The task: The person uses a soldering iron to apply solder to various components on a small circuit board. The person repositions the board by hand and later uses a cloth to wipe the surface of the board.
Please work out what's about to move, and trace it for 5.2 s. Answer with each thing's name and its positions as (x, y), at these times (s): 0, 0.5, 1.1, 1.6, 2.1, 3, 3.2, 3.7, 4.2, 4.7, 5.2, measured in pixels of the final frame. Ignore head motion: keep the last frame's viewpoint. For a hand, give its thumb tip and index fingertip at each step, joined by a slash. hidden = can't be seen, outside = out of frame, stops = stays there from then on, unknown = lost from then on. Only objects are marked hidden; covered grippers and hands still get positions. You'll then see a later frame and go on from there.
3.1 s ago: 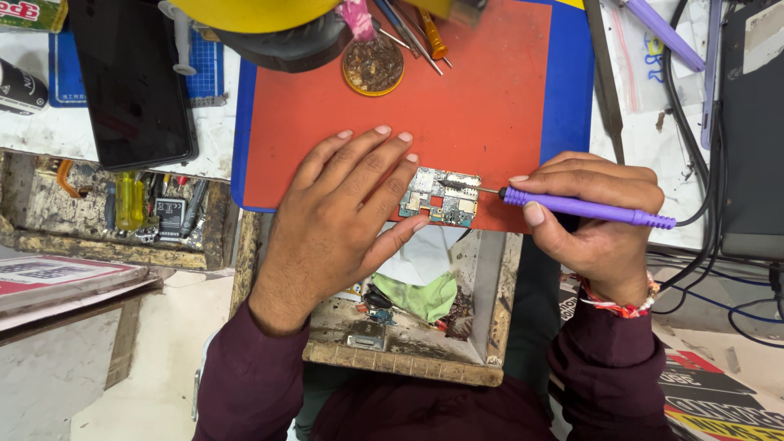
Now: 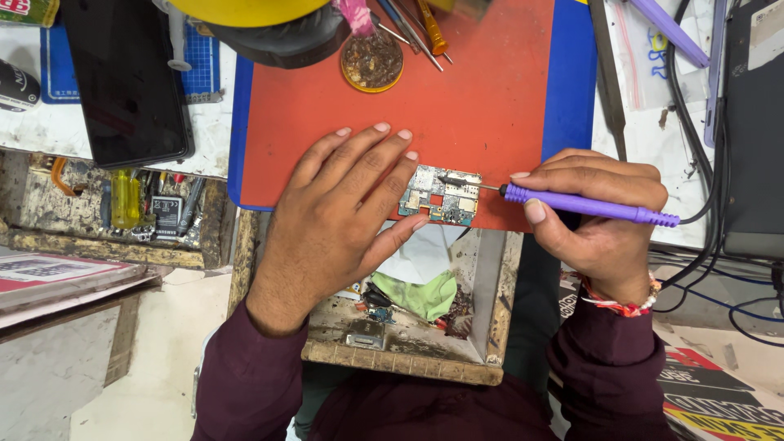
small circuit board: (441, 195) (441, 195) (442, 194) (442, 194) (442, 194) (441, 194) (441, 195) (443, 194) (442, 194) (449, 188) (456, 188)
left hand: (427, 220)/(409, 157) (427, 219)/(408, 156) (427, 218)/(409, 156) (427, 218)/(409, 156) (427, 218)/(409, 155) (427, 219)/(408, 156) (427, 219)/(409, 157) (428, 218)/(409, 157) (428, 219)/(410, 158) (450, 249)/(407, 187) (442, 230)/(417, 209)

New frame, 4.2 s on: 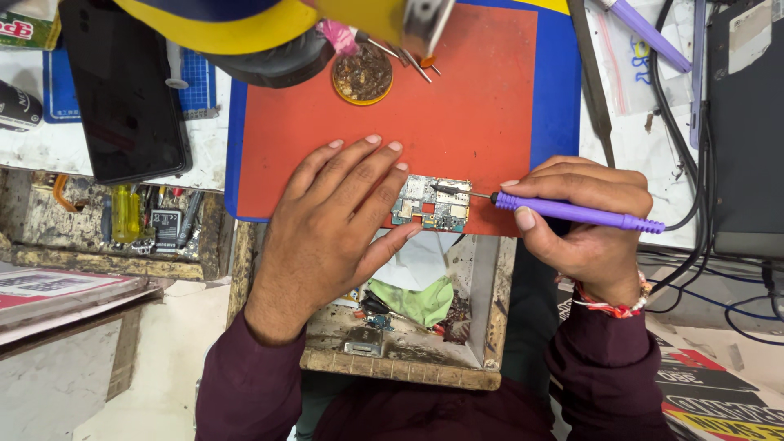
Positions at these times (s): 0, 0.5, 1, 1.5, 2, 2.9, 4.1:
small circuit board: (432, 203) (439, 197) (445, 197) stops
left hand: (419, 228)/(400, 169) (441, 257)/(398, 198) (433, 238)/(407, 218) (447, 250)/(429, 144) (452, 244)/(425, 138) (455, 244)/(430, 152) (456, 244)/(431, 153)

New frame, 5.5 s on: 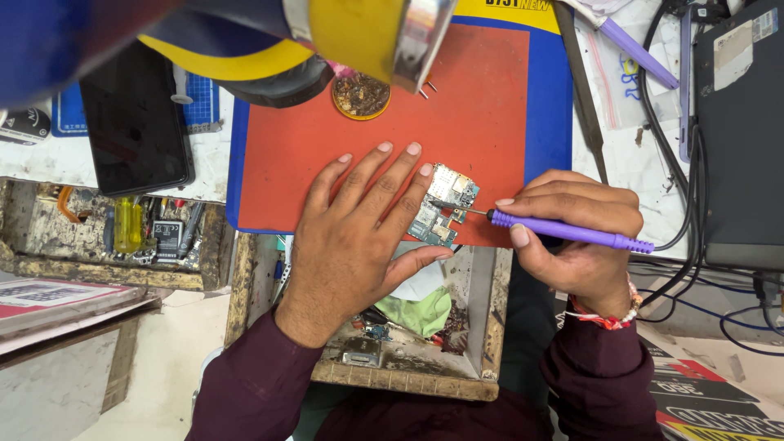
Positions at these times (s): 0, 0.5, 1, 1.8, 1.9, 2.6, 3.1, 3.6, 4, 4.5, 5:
purple soldering iron: (549, 228) (548, 229) (549, 229) (550, 234) (550, 229) (571, 239) (568, 258) (571, 262) (558, 265) (564, 256) (542, 231)
small circuit board: (441, 206) (441, 205) (442, 206) (443, 207) (443, 207) (451, 220) (401, 214) (396, 212) (408, 217) (431, 228) (435, 213)
left hand: (450, 257)/(425, 168) (451, 256)/(427, 167) (451, 257)/(426, 169) (450, 258)/(428, 169) (451, 257)/(429, 170) (443, 259)/(432, 178) (401, 206)/(408, 163) (374, 184)/(401, 161) unknown
right hand: (511, 220)/(510, 200) (510, 220)/(508, 201) (512, 220)/(509, 201) (512, 224)/(509, 205) (513, 223)/(511, 203) (544, 247)/(536, 224) (543, 271)/(540, 258) (544, 273)/(543, 260) (526, 274)/(529, 263) (538, 266)/(532, 247) (506, 228)/(501, 213)

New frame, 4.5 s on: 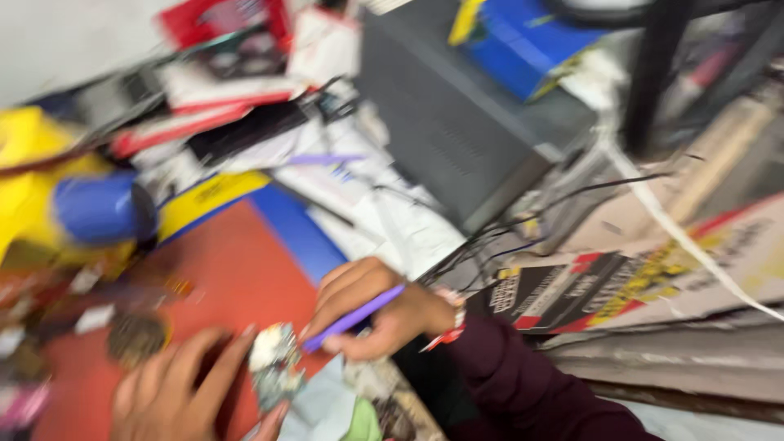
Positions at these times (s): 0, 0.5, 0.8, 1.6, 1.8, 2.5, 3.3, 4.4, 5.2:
purple soldering iron: (343, 323) (326, 314) (330, 316) (336, 314) (336, 315) (336, 314) (333, 316) (338, 316) (343, 320)
small circuit board: (277, 365) (245, 368) (248, 364) (253, 360) (253, 360) (252, 361) (251, 361) (274, 349) (253, 368)
left hand: (275, 393)/(241, 328) (265, 408)/(213, 342) (270, 403)/(219, 339) (275, 399)/(220, 332) (275, 400)/(221, 335) (275, 401)/(220, 336) (273, 401)/(221, 335) (273, 387)/(238, 317) (273, 409)/(224, 339)
right hand: (332, 346)/(314, 340) (305, 332)/(293, 325) (305, 332)/(293, 325) (309, 331)/(298, 318) (309, 331)/(299, 320) (308, 331)/(299, 320) (308, 333)/(297, 323) (330, 339)/(309, 331) (317, 332)/(307, 324)

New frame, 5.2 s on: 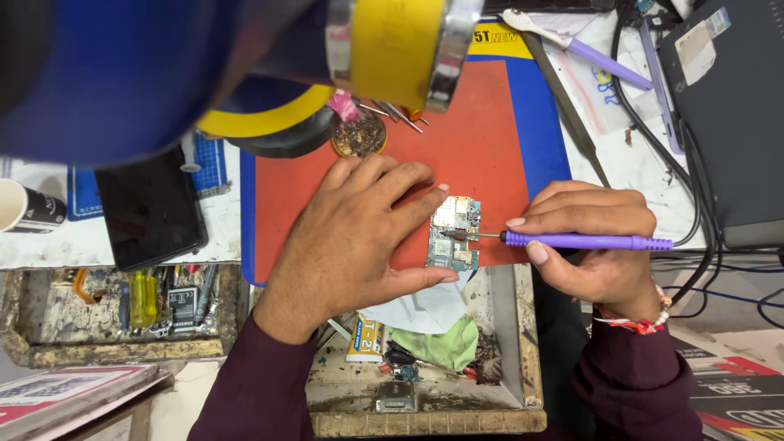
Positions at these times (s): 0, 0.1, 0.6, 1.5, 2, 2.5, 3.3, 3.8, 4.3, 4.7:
purple soldering iron: (567, 241) (558, 245) (551, 250) (555, 248) (556, 248) (562, 244) (560, 250) (553, 259) stops
small circuit board: (453, 234) (445, 241) (439, 246) (438, 246) (438, 245) (434, 243) (424, 255) (421, 250) stops
left hand: (454, 282)/(439, 191) (447, 288)/(430, 198) (441, 293)/(423, 203) (439, 294)/(421, 203) (439, 294)/(422, 204) (446, 314)/(415, 197) (433, 288)/(408, 217) (404, 278)/(392, 226) (404, 279)/(387, 233) (404, 280)/(387, 233)
right hand: (524, 238)/(519, 224) (517, 244)/(510, 229) (508, 250)/(502, 233) (511, 246)/(504, 229) (512, 246)/(505, 230) (522, 243)/(513, 226) (529, 253)/(513, 231) (519, 260)/(505, 242) (511, 259)/(498, 243) (509, 260)/(498, 241)

